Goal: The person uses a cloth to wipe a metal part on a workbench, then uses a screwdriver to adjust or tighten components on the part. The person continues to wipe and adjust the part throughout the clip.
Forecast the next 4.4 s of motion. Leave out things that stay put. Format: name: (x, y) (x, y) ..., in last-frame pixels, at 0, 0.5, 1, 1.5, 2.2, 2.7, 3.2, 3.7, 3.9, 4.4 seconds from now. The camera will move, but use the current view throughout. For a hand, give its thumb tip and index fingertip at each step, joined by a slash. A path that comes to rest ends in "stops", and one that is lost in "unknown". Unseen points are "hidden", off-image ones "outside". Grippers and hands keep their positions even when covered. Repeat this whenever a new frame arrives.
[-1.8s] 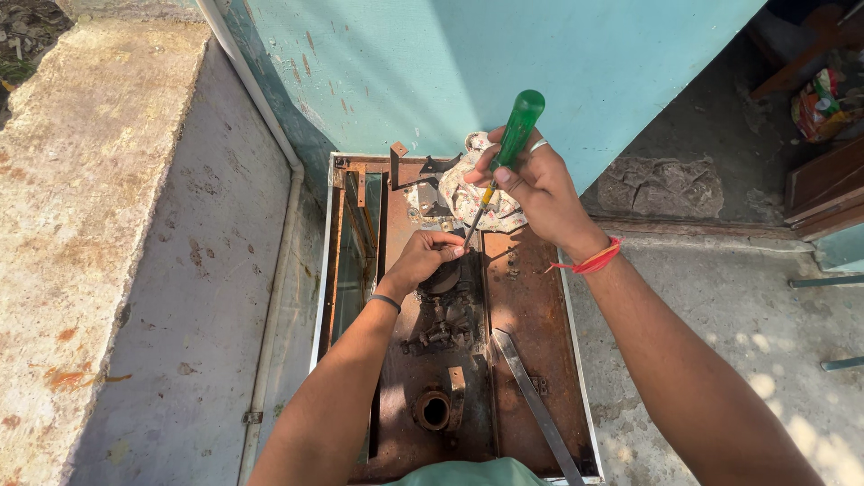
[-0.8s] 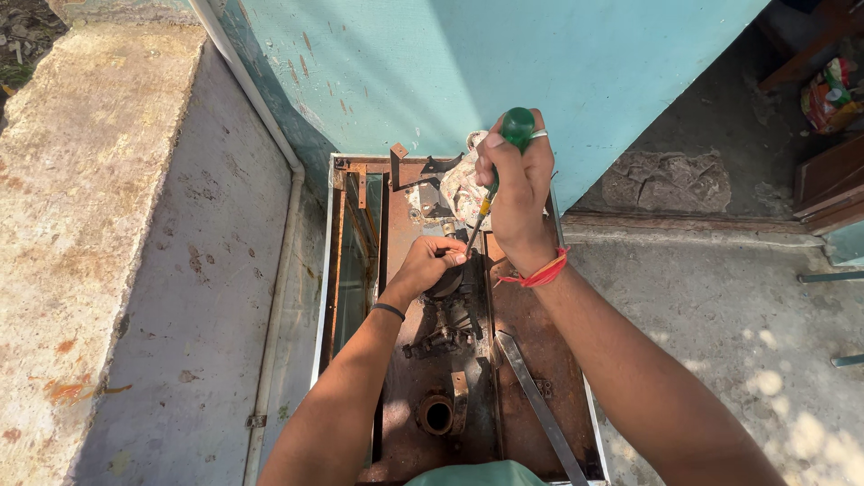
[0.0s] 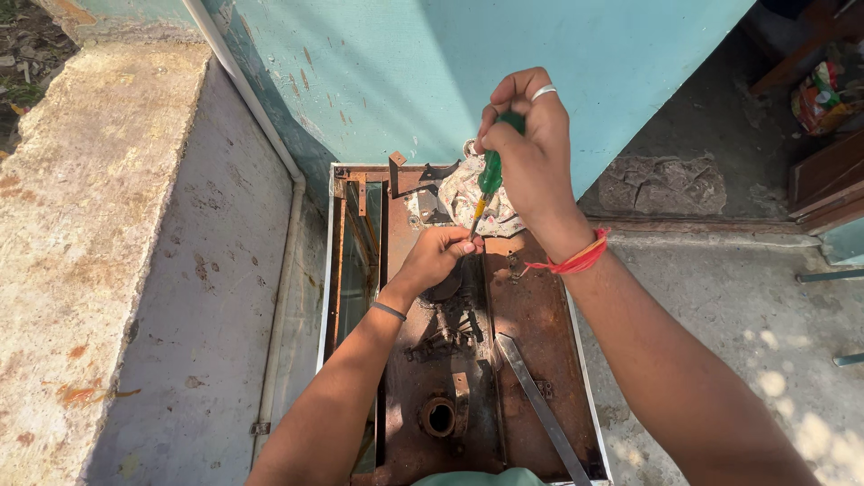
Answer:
green-handled screwdriver: (483, 201) (487, 209) (491, 200) (488, 202) (492, 205) (480, 199) (490, 217) (311, 195) (324, 247) (370, 297)
left hand: (474, 246)/(480, 244) (483, 237)/(495, 234) (484, 236)/(494, 231) (483, 237)/(491, 233) (478, 244)/(483, 241) (473, 245)/(477, 241) (472, 245)/(480, 244) (355, 245)/(361, 242) (335, 297)/(342, 294) (369, 325)/(369, 338)
right hand: (499, 129)/(499, 118) (484, 90)/(480, 126) (491, 91)/(491, 108) (491, 110)/(490, 114) (501, 94)/(502, 104) (482, 109)/(486, 109) (504, 96)/(509, 105) (461, 251)/(471, 253) (452, 266)/(466, 269) (457, 269)/(465, 269)

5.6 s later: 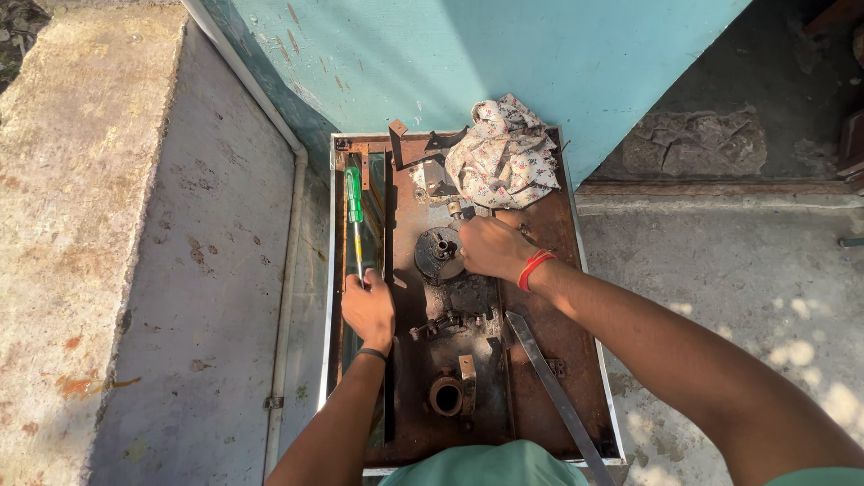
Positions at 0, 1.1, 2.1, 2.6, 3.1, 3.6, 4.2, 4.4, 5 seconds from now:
green-handled screwdriver: (358, 238) (419, 178) (480, 158) (493, 178) (492, 180) (492, 182) (492, 180) (492, 184) (489, 178)
left hand: (371, 270)/(371, 288) (412, 213)/(407, 230) (454, 191)/(455, 199) (482, 206)/(494, 210) (481, 209)/(490, 214) (482, 208)/(489, 214) (483, 207)/(489, 215) (484, 210)/(491, 212) (487, 207)/(493, 199)
right hand: (463, 246)/(468, 242) (467, 246)/(474, 243) (472, 167)/(496, 136) (470, 159)/(495, 129) (464, 161)/(497, 136) (465, 165)/(496, 144) (469, 163)/(497, 137) (472, 174)/(482, 162) (485, 152)/(481, 109)

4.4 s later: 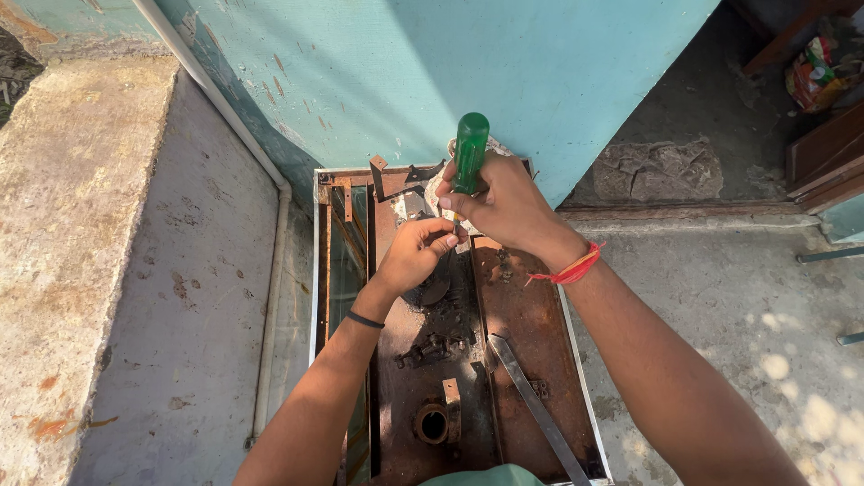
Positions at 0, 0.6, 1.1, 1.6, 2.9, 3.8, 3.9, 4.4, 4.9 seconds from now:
green-handled screwdriver: (459, 212) (455, 206) (467, 218) (468, 209) (583, 322) (525, 350) stops
left hand: (456, 236)/(464, 237) (459, 233)/(465, 225) (466, 243)/(469, 235) (467, 244)/(468, 235) (448, 270)/(437, 267) (496, 363)/(481, 359) (489, 366)/(475, 364) (471, 353)/(464, 352) (433, 313)/(395, 237)
right hand: (438, 204)/(447, 192) (447, 183)/(442, 144) (453, 129)/(458, 129) (460, 111)/(467, 123) (670, 341)/(668, 357) (506, 379)/(514, 358) (492, 381)/(497, 359) (491, 351)/(493, 340) (523, 315)/(526, 311)

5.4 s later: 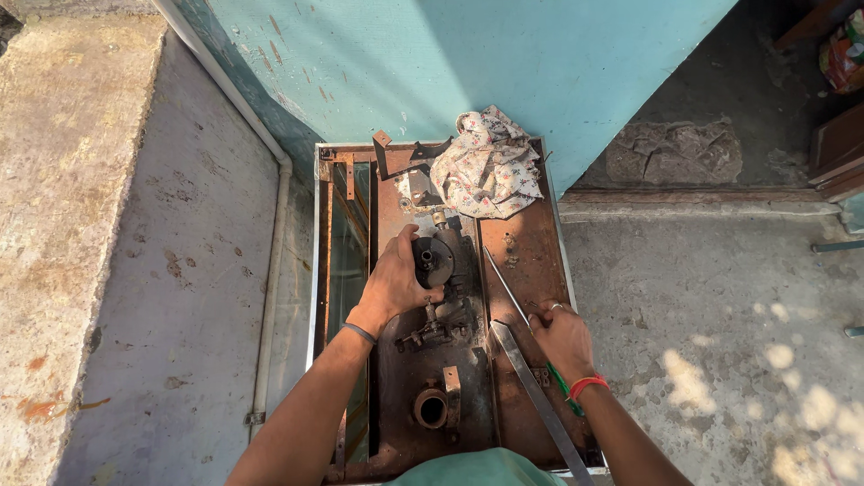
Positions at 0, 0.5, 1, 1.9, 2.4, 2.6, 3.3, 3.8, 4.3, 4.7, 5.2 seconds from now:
green-handled screwdriver: (535, 337) (541, 344) (577, 261) (423, 239) (422, 246) (412, 265) (411, 228) (407, 232) (418, 236) (426, 237) (573, 223)
left hand: (442, 294)/(413, 226) (407, 251)/(396, 212) (456, 260)/(484, 202) (432, 277)/(437, 270) (428, 279)/(432, 276) (429, 281)/(443, 266) (437, 231)/(440, 218) (437, 243)/(445, 225) (440, 247)/(437, 233) (445, 250)/(440, 238) (418, 297)/(417, 271)
right hand: (537, 321)/(546, 313) (568, 381)/(564, 357) (625, 275)/(630, 243) (426, 211)/(412, 165) (408, 175)/(413, 191) (381, 183)/(415, 231) (386, 163)/(412, 143) (411, 182)/(402, 155) (420, 207)/(391, 169) (435, 210)/(430, 172) (666, 213)/(679, 209)

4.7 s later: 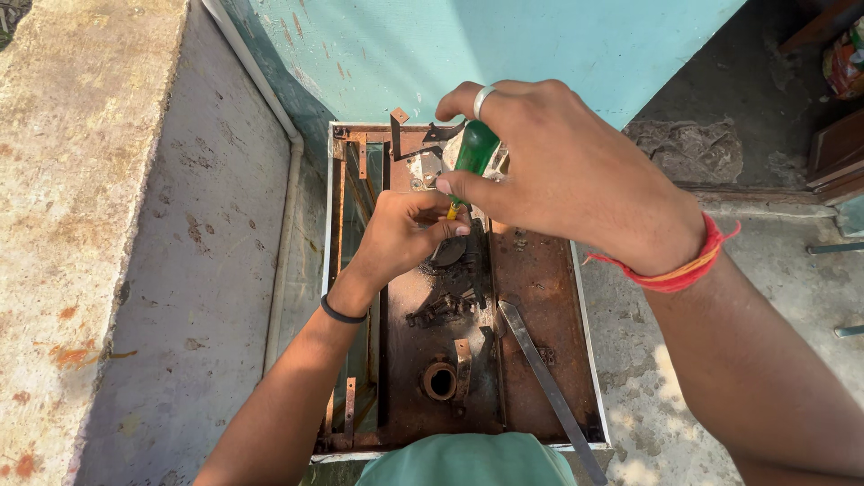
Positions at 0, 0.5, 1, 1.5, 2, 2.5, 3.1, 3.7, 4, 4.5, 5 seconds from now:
green-handled screwdriver: (456, 204) (595, 201) (540, 302) (515, 304) (516, 301) (521, 304) (521, 304) (516, 302) (553, 225) (467, 170) (463, 169)
left hand: (466, 224)/(461, 212) (429, 274)/(429, 249) (434, 264)/(427, 258) (440, 258)/(423, 260) (438, 256)/(422, 261) (476, 268)/(464, 281) (459, 263)/(459, 258) (388, 226)/(397, 211) (427, 228)/(443, 193) (454, 217)/(456, 193) (448, 209)/(447, 205)
right hand: (471, 175)/(468, 138) (685, 194)/(698, 191) (587, 337)/(597, 335) (550, 346)/(557, 341) (546, 328)/(553, 324) (495, 309)/(504, 291) (549, 294)/(554, 287) (559, 335)/(563, 323) (581, 244)/(588, 225) (499, 131)/(520, 87) (471, 118)/(502, 88)

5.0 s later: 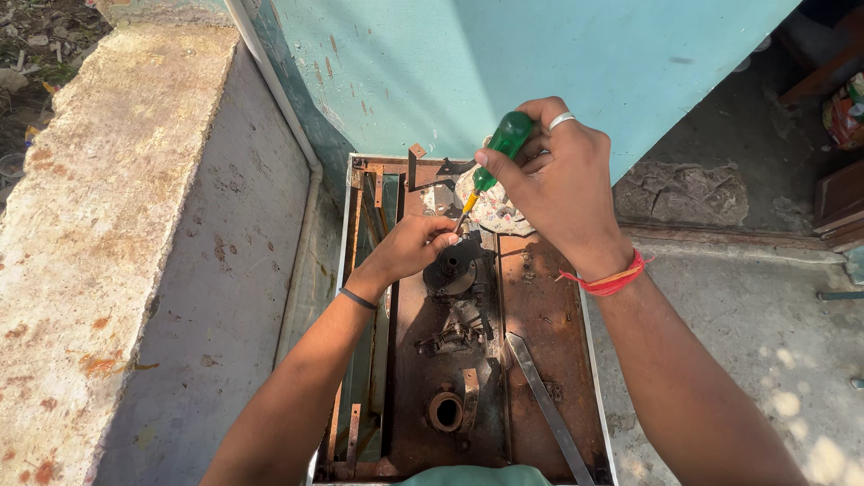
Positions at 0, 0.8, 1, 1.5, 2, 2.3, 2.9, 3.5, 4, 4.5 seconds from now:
green-handled screwdriver: (473, 198) (467, 195) (468, 196) (460, 193) (450, 200) (454, 193) (461, 197) (456, 197) (465, 196) (598, 211)
left hand: (457, 236)/(457, 232) (453, 230)/(452, 227) (454, 230)/(453, 225) (455, 213)/(467, 199) (457, 218)/(456, 211) (458, 216)/(458, 205) (461, 220)/(458, 211) (462, 216)/(456, 209) (465, 221)/(459, 213) (432, 251)/(427, 216)
right hand: (481, 153)/(509, 128) (474, 154)/(502, 129) (472, 151)/(501, 129) (465, 164)/(469, 140) (468, 163)/(444, 143) (472, 144)/(459, 128) (465, 142)/(473, 114) (492, 152)/(467, 121) (482, 166)/(483, 129) (671, 208)/(688, 206)

